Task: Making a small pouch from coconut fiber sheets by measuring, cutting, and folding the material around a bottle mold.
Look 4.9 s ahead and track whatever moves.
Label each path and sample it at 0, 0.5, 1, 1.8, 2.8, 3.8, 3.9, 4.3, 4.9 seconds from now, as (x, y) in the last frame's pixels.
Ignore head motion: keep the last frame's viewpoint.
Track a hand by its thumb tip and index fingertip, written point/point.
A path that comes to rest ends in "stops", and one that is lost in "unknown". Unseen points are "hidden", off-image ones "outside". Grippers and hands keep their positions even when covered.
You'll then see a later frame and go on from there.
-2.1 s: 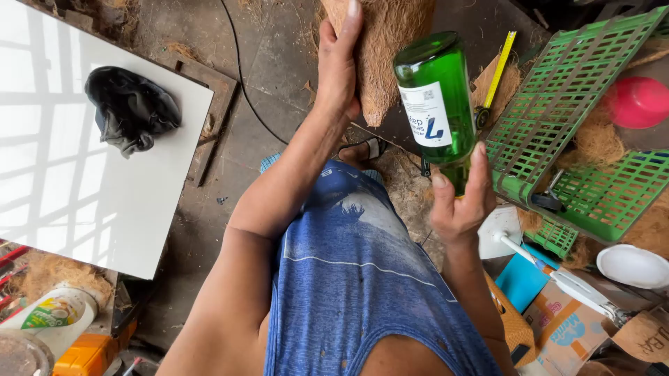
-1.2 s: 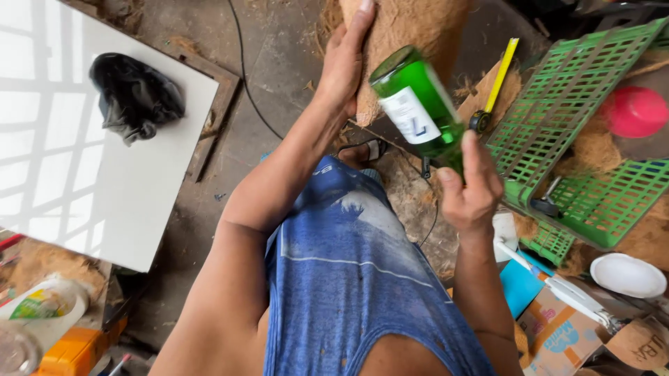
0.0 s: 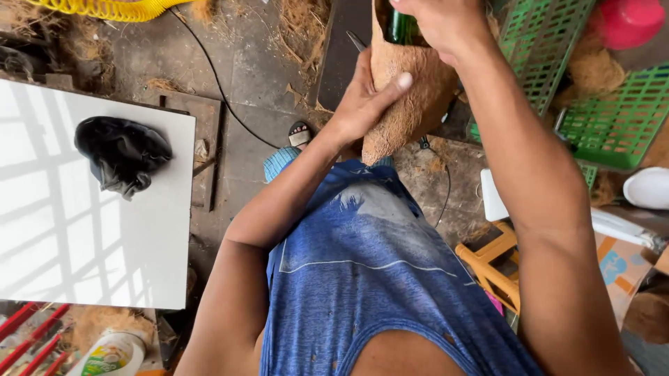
brown coconut fiber pouch: (410, 89) (379, 99) (365, 136) (342, 164) (346, 91) (359, 56) (360, 53) (347, 59) (375, 43)
green glass bottle with label: hidden hidden (330, 25) (225, 62) (414, 42) (453, 19) (474, 6) (410, 26) outside
plain green glass bottle: hidden (378, 33) (346, 94) (293, 140) (323, 141) hidden hidden hidden hidden
left hand: (405, 78)/(378, 42) (362, 21)/outside (313, 68)/(324, 56) (275, 126)/(274, 134) (347, 139)/(327, 143) (354, 86)/(354, 107) (355, 85)/(357, 108) (361, 80)/(360, 97) (378, 77)/(366, 102)

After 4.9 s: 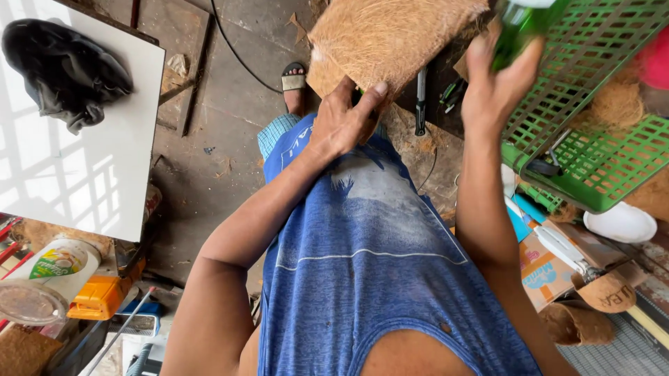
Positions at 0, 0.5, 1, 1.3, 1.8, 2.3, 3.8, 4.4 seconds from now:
brown coconut fiber pouch: (389, 40) (409, 46) (410, 46) (400, 44) (364, 38) (356, 29) (367, 33) (357, 14)
green glass bottle with label: (528, 16) (518, 17) (551, 27) (497, 40) (436, 48) (463, 33) (433, 53) (586, 30)
plain green glass bottle: hidden (379, 105) (377, 98) (377, 92) (372, 88) (371, 81) (377, 73) (370, 74)
left hand: (380, 86)/(361, 103) (412, 102)/(377, 115) (404, 96)/(386, 92) (404, 86)/(382, 94) (400, 85)/(368, 90) (400, 88)/(364, 81) (391, 68)/(379, 76) (389, 78)/(361, 76)
right hand: (489, 34)/(504, 33) (478, 17)/(508, 4) (510, 48)/(526, 50) (492, 98)/(536, 61) (445, 113)/(476, 71) (465, 100)/(521, 61) (444, 112)/(480, 75) (553, 90)/(613, 58)

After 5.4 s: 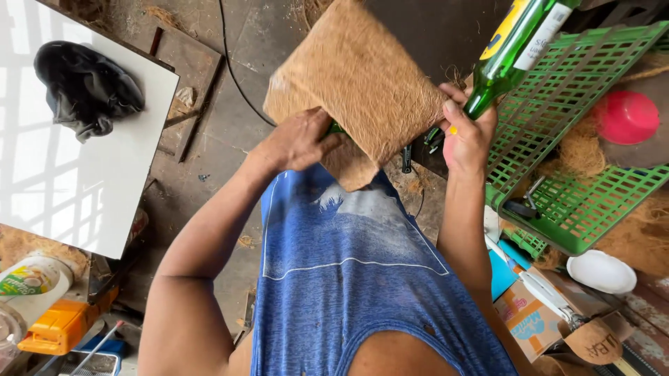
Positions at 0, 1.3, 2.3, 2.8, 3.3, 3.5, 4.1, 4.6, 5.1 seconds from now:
brown coconut fiber pouch: (358, 89) (443, 119) (414, 118) (429, 101) (438, 79) (438, 82) (413, 94) (403, 108) (390, 114)
green glass bottle with label: (523, 40) (573, 60) (510, 63) (532, 61) (538, 66) (540, 68) (523, 65) (420, 58) (395, 79)
plain green glass bottle: (336, 127) (379, 141) (362, 144) (386, 128) (388, 112) (383, 107) (367, 109) (356, 117) (343, 120)
left hand: (342, 138)/(333, 128) (386, 139)/(385, 142) (376, 130)/(367, 152) (393, 136)/(376, 145) (419, 122)/(388, 90) (407, 116)/(379, 97) (373, 108)/(369, 118) (363, 117)/(352, 115) (355, 109)/(351, 120)
right hand: (446, 102)/(466, 98) (516, 111)/(526, 74) (477, 102)/(487, 69) (482, 88)/(501, 61) unknown

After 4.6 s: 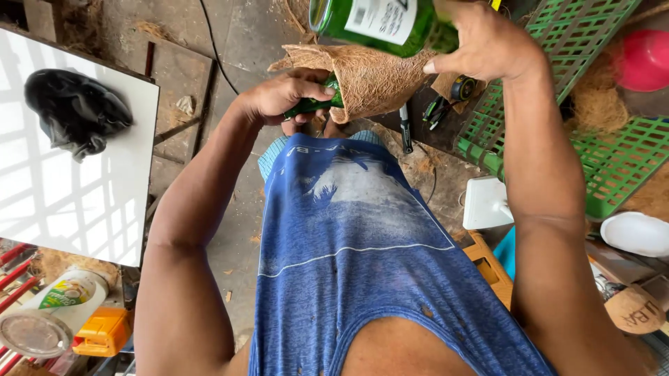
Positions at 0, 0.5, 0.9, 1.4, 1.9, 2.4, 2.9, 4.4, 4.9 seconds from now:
brown coconut fiber pouch: (371, 78) (359, 87) (354, 61) (379, 15) (352, 33) (321, 34) (318, 36) (395, 33) (358, 39)
green glass bottle with label: (382, 21) (357, 49) (385, 14) (360, 48) (451, 9) (452, 4) (425, 3) outside outside
plain green glass bottle: (324, 96) (312, 101) (327, 97) (330, 89) (326, 89) (325, 86) hidden (336, 102) (344, 91)
left hand: (331, 95)/(320, 94) (321, 88)/(322, 100) (346, 72)/(327, 113) (334, 50)/(342, 89) (321, 56)/(335, 93) (327, 61)/(326, 85) (339, 62)/(330, 57) (325, 65)/(342, 82) (333, 56)/(347, 102)
right hand: (427, 68)/(407, 10) (420, 67)/(401, 34) (418, 48)/(421, 3) (393, 98)/(406, 65) (444, 69)/(462, 38) (429, 63)/outside (429, 61)/(467, 13) (507, 9)/outside (438, 44)/outside

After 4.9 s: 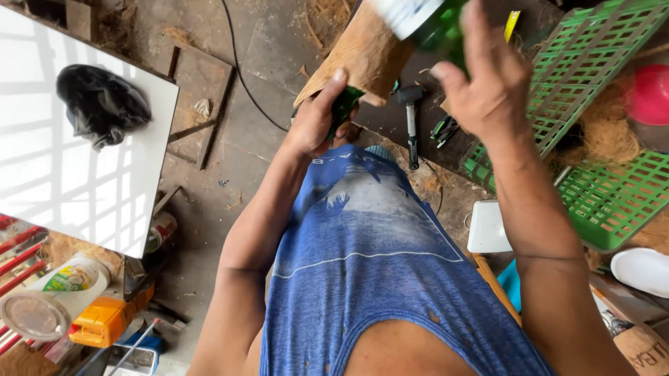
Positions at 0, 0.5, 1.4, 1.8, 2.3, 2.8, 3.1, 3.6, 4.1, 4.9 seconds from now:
brown coconut fiber pouch: (361, 57) (391, 87) (366, 80) (354, 65) (312, 71) (311, 69) (314, 61) (273, 49) (347, 82) (405, 104)
green glass bottle with label: (418, 16) (422, 11) (423, 16) (484, 13) (376, 40) (346, 54) (351, 50) (319, 62) (455, 64) (506, 112)
plain green glass bottle: (345, 104) (316, 119) (333, 124) (315, 115) (315, 109) (316, 104) (302, 103) (264, 103) (262, 131) (359, 131)
left hand: (336, 72)/(347, 115) (316, 86)/(328, 119) (342, 102)/(347, 131) (334, 86)/(322, 118) (338, 88)/(341, 110) (312, 67)/(328, 108) (292, 64)/(309, 116) (253, 66)/(276, 110) (254, 86)/(279, 124) (375, 145)/(366, 134)
right hand: (435, 67)/(462, 21) (472, 48)/outside (419, 56)/(434, 4) (478, 69)/(528, 10) (403, 100)/(413, 61) (368, 118)/(394, 77) (367, 126)/(406, 81) (352, 129)/(382, 87) (430, 83)/(450, 47) (472, 141)/(489, 134)

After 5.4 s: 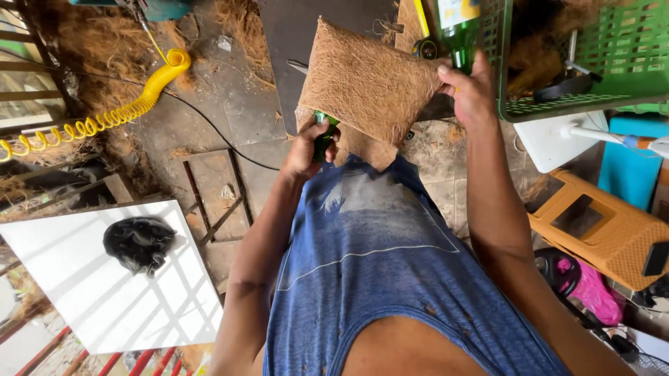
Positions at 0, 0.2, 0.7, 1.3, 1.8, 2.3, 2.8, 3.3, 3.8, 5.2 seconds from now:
brown coconut fiber pouch: (368, 89) (389, 78) (490, 34) (436, 48) (436, 48) (368, 11) (231, 106) (146, 238) (74, 259) (64, 285)
green glass bottle with label: (460, 16) (494, 5) (646, 27) (531, 58) (510, 81) hidden hidden hidden hidden hidden
plain green glass bottle: (324, 127) (346, 124) (321, 75) (395, 9) (417, 32) (377, 70) (173, 308) (171, 311) (157, 335) (106, 355)
left hand: (330, 123)/(326, 129) (339, 143)/(336, 143) (349, 110)/(343, 109) (408, 73)/(398, 57) (388, 87)/(395, 53) (348, 129)/(340, 88) (201, 291)/(205, 295) (192, 298)/(193, 309) (181, 335)/(169, 348) (95, 352)/(89, 364)
right hand: (441, 70)/(460, 51) (469, 59)/(495, 37) (566, 79)/(604, 71) (502, 92)/(504, 99) (528, 65)/(537, 72) (420, 29)/(413, 11) (254, 112)/(242, 81) (138, 251)/(116, 230) (63, 278)/(43, 261) (1, 304)/(1, 285)

